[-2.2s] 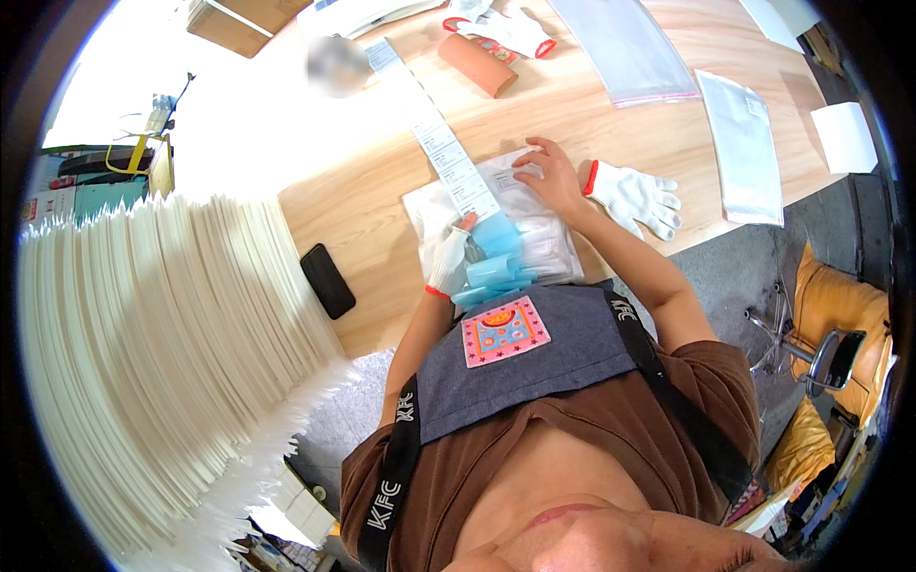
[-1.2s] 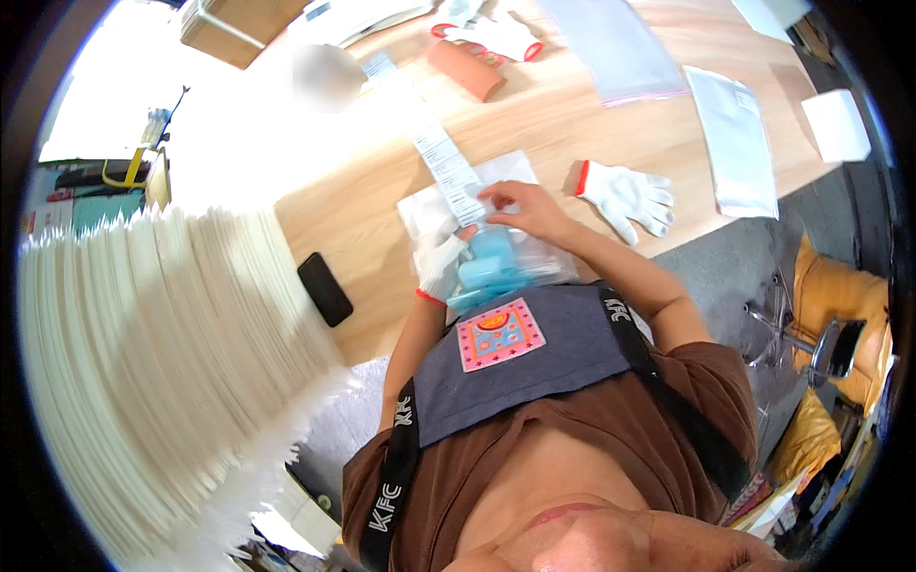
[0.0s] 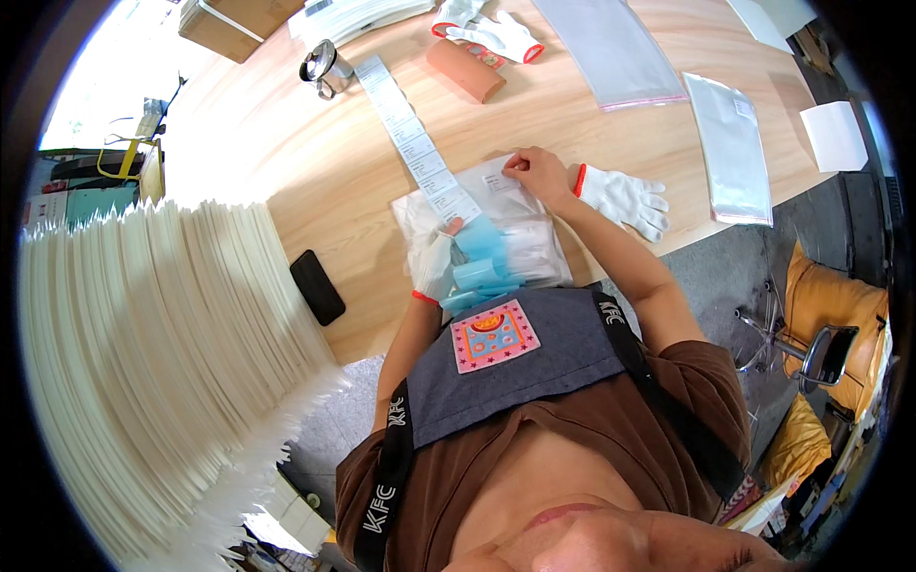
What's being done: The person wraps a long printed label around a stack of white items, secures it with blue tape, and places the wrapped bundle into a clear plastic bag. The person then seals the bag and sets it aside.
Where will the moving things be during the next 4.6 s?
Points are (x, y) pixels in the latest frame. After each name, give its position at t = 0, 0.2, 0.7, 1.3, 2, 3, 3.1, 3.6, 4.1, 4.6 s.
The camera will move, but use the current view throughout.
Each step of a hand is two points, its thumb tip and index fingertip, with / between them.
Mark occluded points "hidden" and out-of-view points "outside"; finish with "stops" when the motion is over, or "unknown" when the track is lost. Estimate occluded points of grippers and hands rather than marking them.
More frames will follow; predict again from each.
small white label: hidden hidden hidden hidden (466, 237) (491, 182) (491, 182) hidden hidden hidden
small white label: hidden hidden hidden hidden hidden hidden hidden hidden (462, 219) (468, 238)
left hand: (457, 220)/(464, 224) (459, 221)/(463, 225) (456, 218)/(462, 215) (453, 219)/(453, 208) (457, 220)/(457, 212) (458, 219)/(454, 204) (459, 219)/(454, 203) (443, 219)/(446, 205) (464, 226)/(465, 213) (457, 214)/(464, 218)
right hand: (507, 172)/(510, 169) (512, 173)/(512, 162) (512, 168)/(513, 167) (521, 259)/(518, 259) (488, 236)/(485, 229) (505, 182)/(509, 171) (505, 177)/(509, 170) (514, 232)/(512, 230) (482, 219)/(477, 209) (489, 238)/(491, 232)

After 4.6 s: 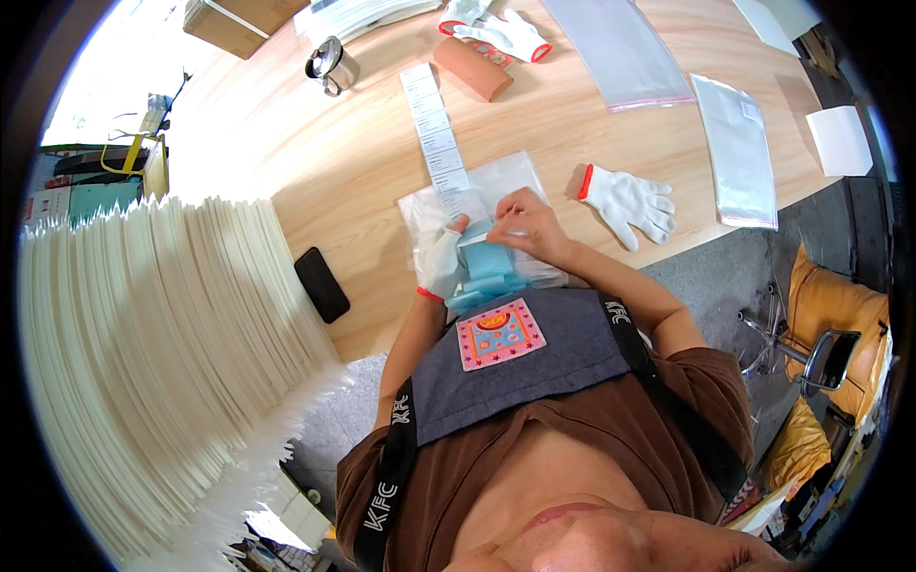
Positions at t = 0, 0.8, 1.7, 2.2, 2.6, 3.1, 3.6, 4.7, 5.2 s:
small white label: (474, 237) (501, 181) hidden hidden hidden hidden hidden hidden hidden
small white label: hidden hidden hidden (472, 218) (478, 234) (500, 180) (501, 181) hidden hidden
left hand: (463, 213)/(469, 217) (463, 221)/(467, 216) (452, 228)/(457, 212) (471, 224)/(473, 213) (463, 218)/(469, 218) (463, 215)/(470, 213) (464, 216)/(469, 213) (474, 224)/(476, 212) (452, 217)/(462, 215)
right hand: (495, 237)/(497, 232) (516, 176)/(518, 167) (527, 238)/(518, 232) (491, 223)/(486, 209) (495, 233)/(493, 228) (512, 170)/(516, 169) (516, 170)/(518, 158) (502, 209)/(496, 194) (489, 234)/(488, 231)

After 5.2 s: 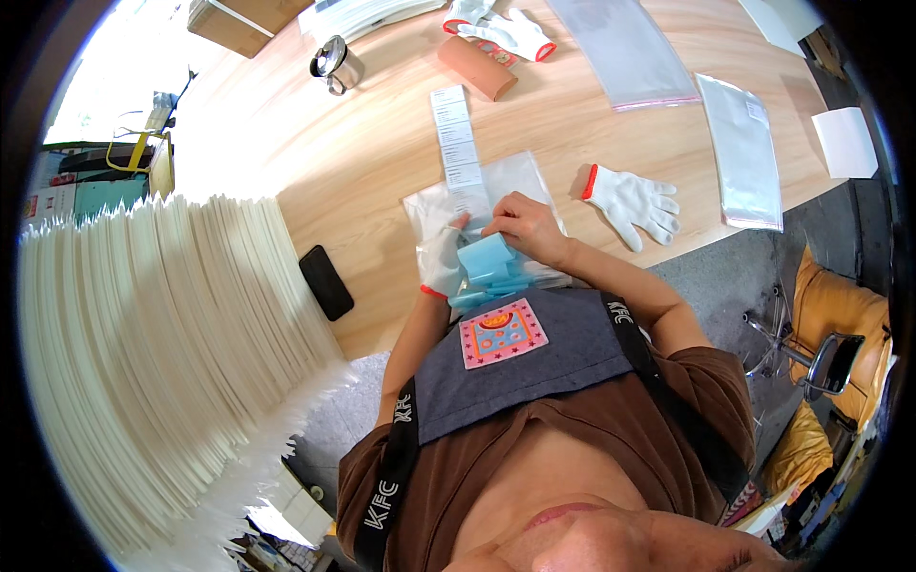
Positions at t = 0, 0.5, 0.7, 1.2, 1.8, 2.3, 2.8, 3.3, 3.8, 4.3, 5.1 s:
small white label: (475, 232) (503, 180) (504, 181) (504, 179) (507, 185) hidden hidden hidden hidden hidden hidden
small white label: hidden hidden hidden hidden hidden hidden (475, 236) (502, 182) (506, 182) (507, 181) hidden
left hand: (456, 216)/(466, 214) (466, 218)/(474, 212) (468, 218)/(476, 212) (467, 219)/(474, 215) (455, 219)/(462, 209) (476, 223)/(478, 211) (461, 219)/(466, 212) (462, 217)/(468, 210) (465, 217)/(470, 209) (464, 218)/(470, 210) (478, 221)/(478, 202)
right hand: (492, 234)/(492, 231) (517, 169)/(519, 168) (517, 169)/(521, 168) (517, 178)/(520, 161) (524, 176)/(521, 179) (510, 200)/(508, 197) (494, 234)/(490, 228) (516, 171)/(520, 170) (520, 171)/(521, 161) (521, 169)/(524, 166) (493, 210)/(487, 196)

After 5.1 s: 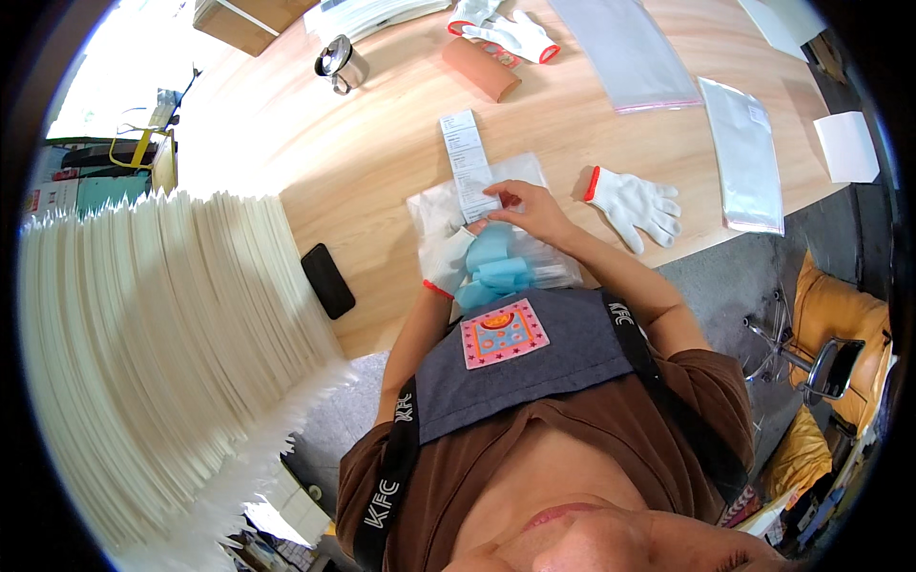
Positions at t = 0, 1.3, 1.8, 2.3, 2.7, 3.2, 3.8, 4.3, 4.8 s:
small white label: (481, 212) (507, 185) (506, 184) hidden hidden hidden hidden hidden hidden
small white label: hidden hidden hidden hidden hidden (480, 232) (506, 183) (503, 185) hidden
left hand: (481, 222)/(480, 203) (467, 218)/(467, 210) (467, 216)/(468, 207) (456, 223)/(458, 202) (479, 224)/(479, 210) (465, 217)/(470, 211) (467, 219)/(474, 215) (468, 218)/(476, 211) (449, 220)/(456, 216)
right hand: (495, 211)/(489, 198) (519, 176)/(523, 169) (518, 177)/(520, 169) (533, 254)/(527, 251) (506, 211)/(501, 199) (503, 230)/(497, 224) (518, 173)/(522, 171) (518, 186)/(522, 153) (532, 195)/(528, 193)

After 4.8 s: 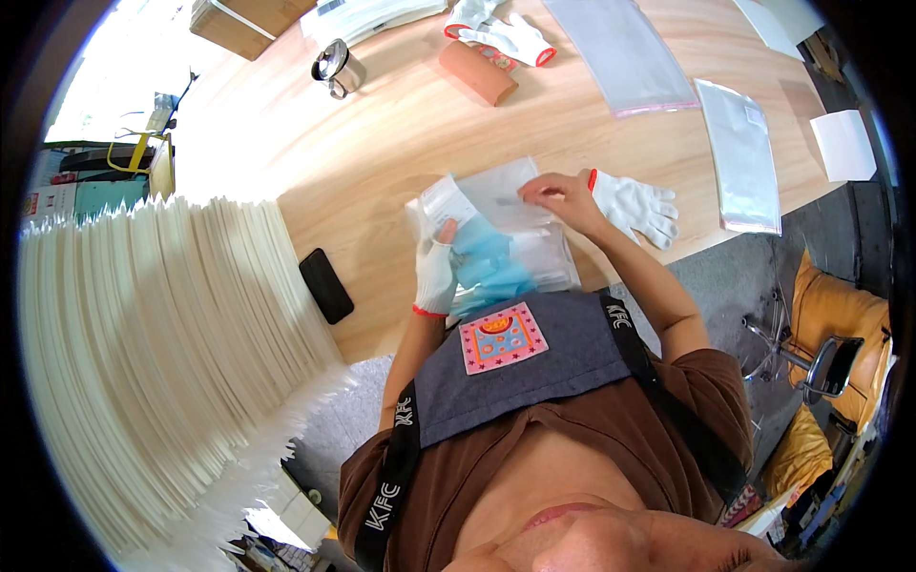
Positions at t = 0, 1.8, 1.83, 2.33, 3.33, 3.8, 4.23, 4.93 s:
white label strip on blue backing: (472, 239) (484, 241) (484, 242) (485, 242) (487, 246) stops
small white label: hidden hidden hidden hidden hidden (477, 232) (504, 196) (504, 187)
left hand: (447, 224)/(453, 221) (463, 220)/(465, 213) (463, 220)/(465, 213) (464, 224)/(461, 212) (473, 223)/(471, 212) (462, 223)/(466, 222) stops
right hand: (529, 198)/(525, 196) (516, 176)/(522, 173) (517, 177)/(522, 174) (519, 178)/(520, 169) (508, 216)/(500, 204) (494, 235)/(495, 229) (516, 183)/(517, 185) (519, 178)/(521, 168)

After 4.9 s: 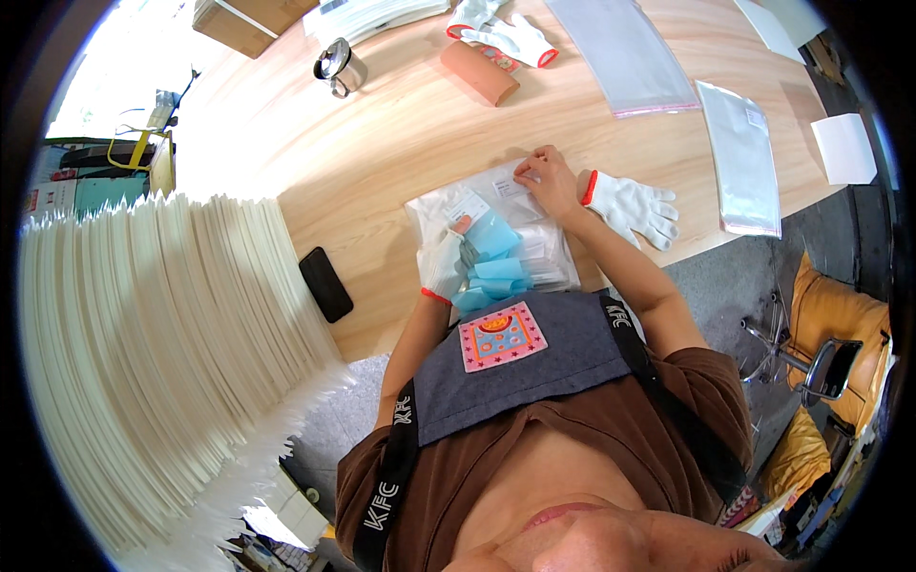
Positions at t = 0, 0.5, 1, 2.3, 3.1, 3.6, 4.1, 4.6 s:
left hand: (465, 219)/(466, 223) (464, 219)/(470, 221) (449, 221)/(458, 206) (462, 220)/(464, 216) (463, 222)/(465, 215) (460, 219)/(464, 213) (469, 212)/(472, 208) (484, 223)/(486, 215)
right hand: (520, 178)/(522, 169) (521, 174)/(522, 173) (534, 257)/(529, 253) (516, 184)/(515, 181) (515, 192)/(517, 161) (525, 172)/(524, 176) (533, 239)/(532, 236) (487, 221)/(488, 211)

